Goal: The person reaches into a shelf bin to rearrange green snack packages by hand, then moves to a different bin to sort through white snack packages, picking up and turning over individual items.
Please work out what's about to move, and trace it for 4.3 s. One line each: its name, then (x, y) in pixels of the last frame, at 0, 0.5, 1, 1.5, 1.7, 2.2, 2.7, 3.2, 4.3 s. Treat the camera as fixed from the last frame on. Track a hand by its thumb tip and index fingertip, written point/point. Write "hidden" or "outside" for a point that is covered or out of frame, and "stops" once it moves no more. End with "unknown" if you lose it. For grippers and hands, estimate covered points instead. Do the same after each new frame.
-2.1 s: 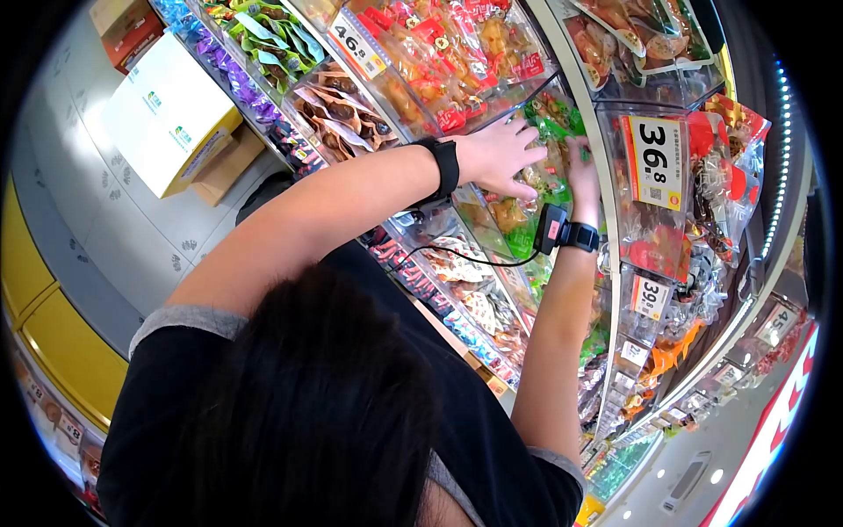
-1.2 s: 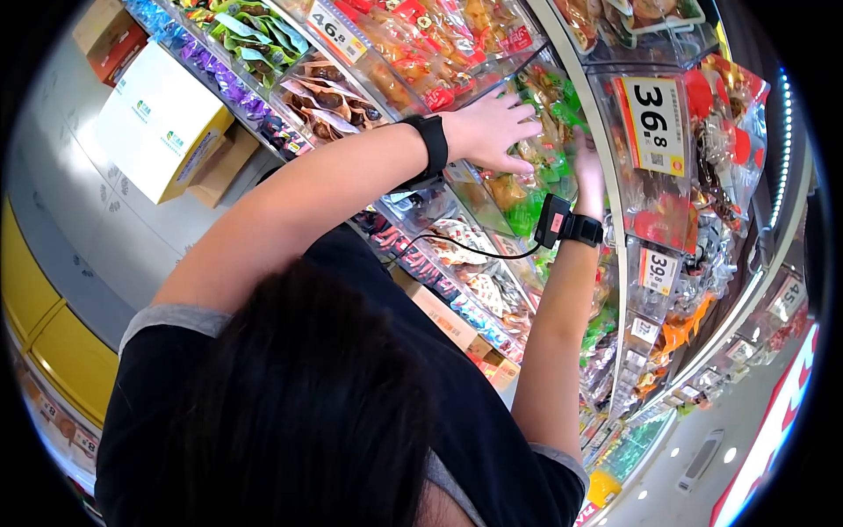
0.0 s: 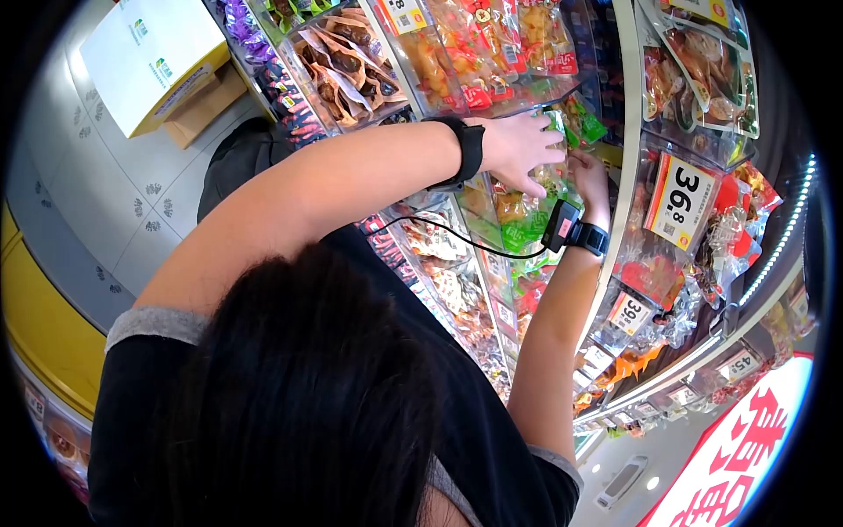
green-edged snack package: (580, 126) (583, 125) (590, 134) (563, 138) (568, 134) (582, 135) hidden hidden hidden
right hand: (567, 153)/(565, 149) (579, 136)/(587, 131) (599, 174)/(605, 174) (575, 166)/(574, 167) (576, 165)/(575, 167) (565, 158)/(565, 157) (576, 117)/(585, 113) (592, 135)/(596, 132) (596, 128)/(601, 120)

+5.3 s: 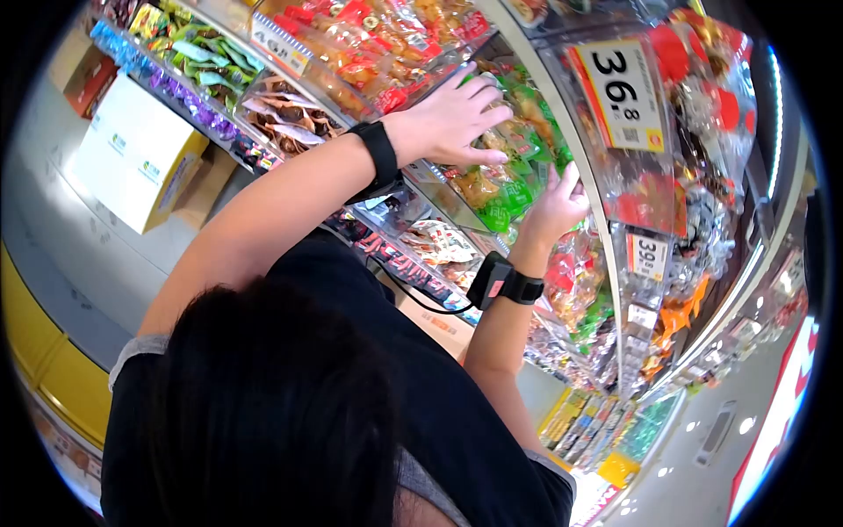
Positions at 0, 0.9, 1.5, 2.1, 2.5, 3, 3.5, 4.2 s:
green-edged snack package: hidden (508, 229) (541, 133) (537, 126) (519, 92) (521, 91) (520, 93) hidden
left hand: (500, 155)/(503, 110) (515, 222)/(543, 226) (514, 114)/(513, 73) (521, 131)/(502, 83) (514, 144)/(502, 99) (505, 152)/(497, 107) (502, 150)/(499, 107) (497, 147)/(505, 101)
right hand: (569, 162)/(572, 158) (502, 199)/(526, 183) (556, 166)/(561, 167) (567, 130)/(575, 125) (551, 99)/(556, 95) (554, 105)/(556, 98) (538, 104)/(538, 98) unknown

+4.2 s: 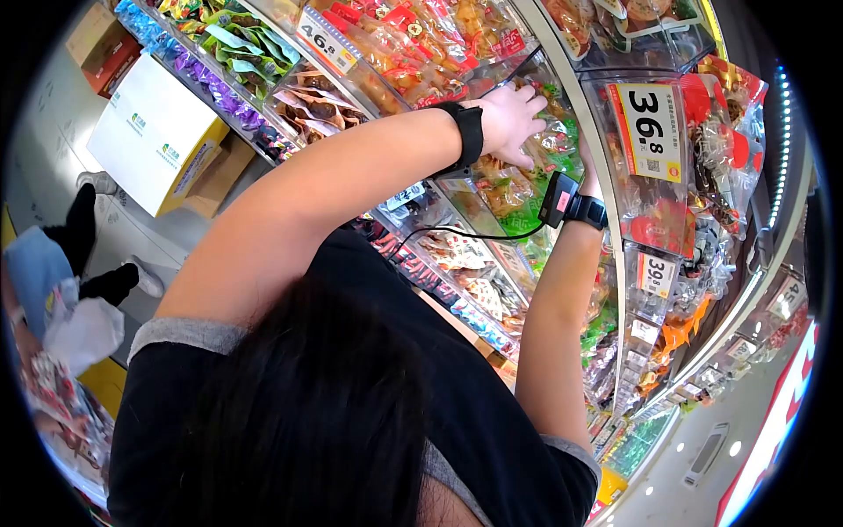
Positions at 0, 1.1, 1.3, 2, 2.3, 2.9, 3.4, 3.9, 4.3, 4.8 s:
left hand: (525, 162)/(535, 119) (524, 162)/(530, 123) (523, 163)/(530, 122) (521, 162)/(529, 123) (520, 162)/(530, 122) (520, 157)/(532, 122) (518, 156)/(530, 123) (520, 153)/(531, 122) (526, 153)/(535, 123) (542, 147)/(539, 111)

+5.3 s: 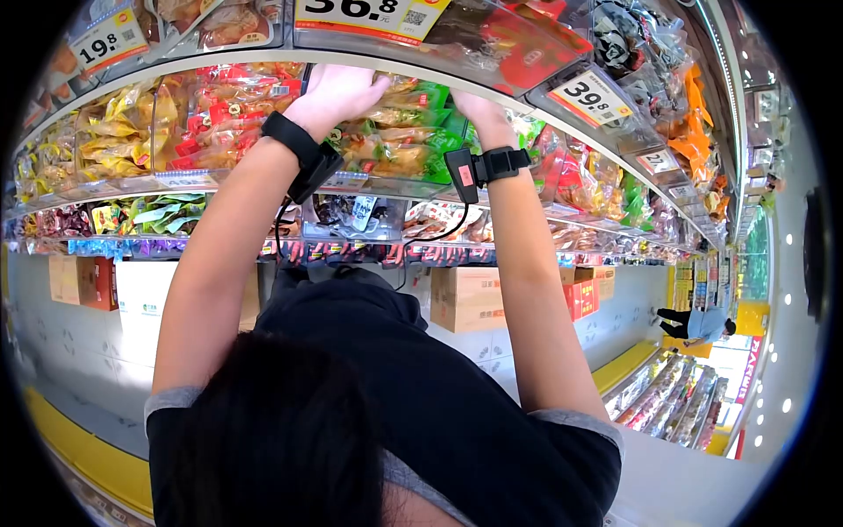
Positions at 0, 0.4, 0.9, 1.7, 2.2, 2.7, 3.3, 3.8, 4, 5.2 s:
left hand: (384, 73)/(375, 60) (383, 80)/(368, 73) (377, 93)/(379, 69) (373, 94)/(383, 66) (378, 85)/(372, 72) (373, 82)/(360, 64) (366, 89)/(358, 75) (378, 92)/(359, 72) stops
right hand: (449, 63)/(453, 53) (438, 63)/(442, 55) (444, 47)/(445, 41) (429, 38)/(428, 28) (388, 57)/(377, 56) (407, 55)/(387, 51) (394, 51)/(383, 55) (408, 55)/(399, 64) (401, 47)/(390, 51) (436, 35)/(438, 34)

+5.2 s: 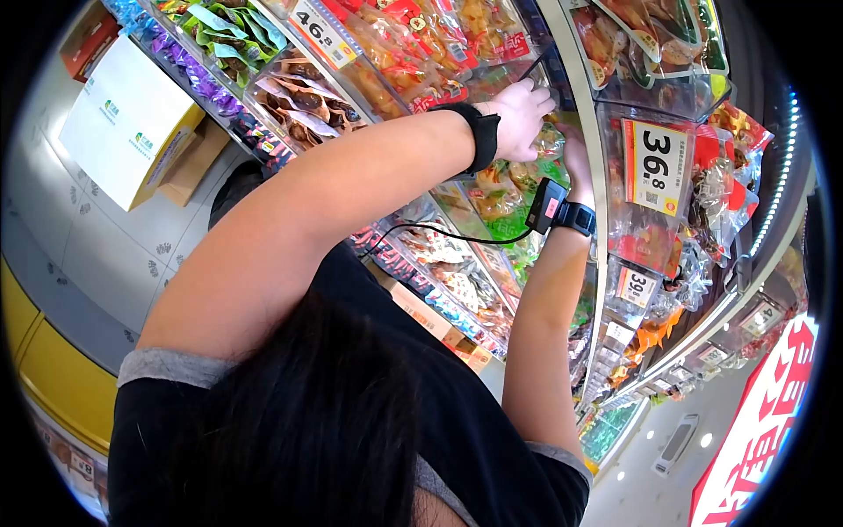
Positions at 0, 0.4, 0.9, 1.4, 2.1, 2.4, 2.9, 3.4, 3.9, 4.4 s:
left hand: (528, 147)/(523, 117) (535, 135)/(539, 93) (540, 123)/(529, 92) (536, 113)/(525, 84) (523, 107)/(536, 83) (528, 103)/(541, 83) (560, 77)/(569, 61) (493, 166)/(527, 142) (507, 164)/(537, 155) (523, 175)/(549, 150)
right hand: (566, 128)/(564, 125) (566, 134)/(575, 128) (563, 142)/(573, 136) (573, 148)/(576, 141) (575, 179)/(586, 162) (552, 204)/(569, 190) (534, 236)/(557, 221) (515, 197)/(559, 185) (502, 185)/(537, 171) (522, 264)/(542, 259)

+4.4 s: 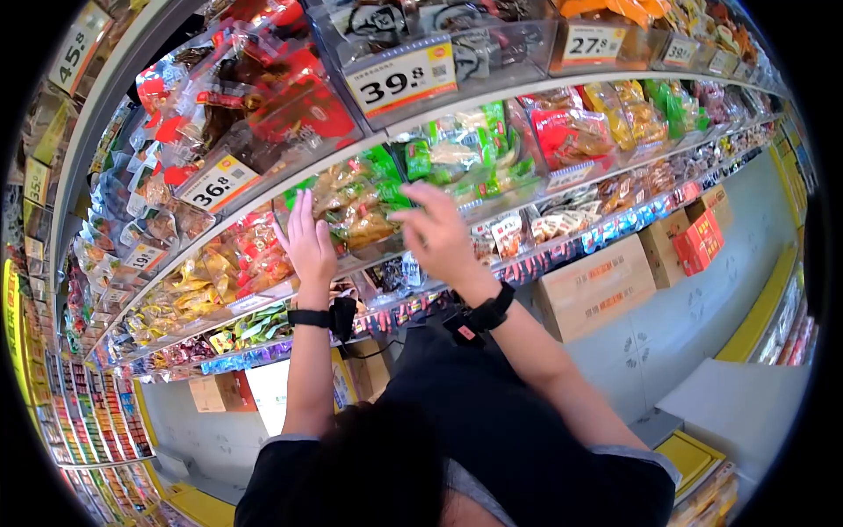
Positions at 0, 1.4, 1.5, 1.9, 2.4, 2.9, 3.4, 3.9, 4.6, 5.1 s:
white snack in green-trimmed clear package: (454, 153) (454, 153) (454, 153) (454, 153) (461, 153) (465, 155) (464, 141) (472, 163) (467, 185) (476, 181)
left hand: (323, 216)/(309, 187) (484, 207)/(476, 191) (482, 207)/(475, 194) (481, 204)/(476, 200) (459, 175)/(448, 154) (459, 166)/(442, 148) (443, 149)/(439, 145) (454, 156)/(445, 156) (457, 174)/(450, 175) (463, 179)/(450, 165)
right hand: (406, 224)/(395, 207) (500, 226)/(484, 189) (502, 217)/(486, 191) (510, 193)/(509, 188) (508, 191)/(508, 188) (508, 193)/(508, 190) (510, 194)/(505, 185) (509, 197)/(505, 189) (508, 200)/(503, 189) (506, 130)/(491, 111)

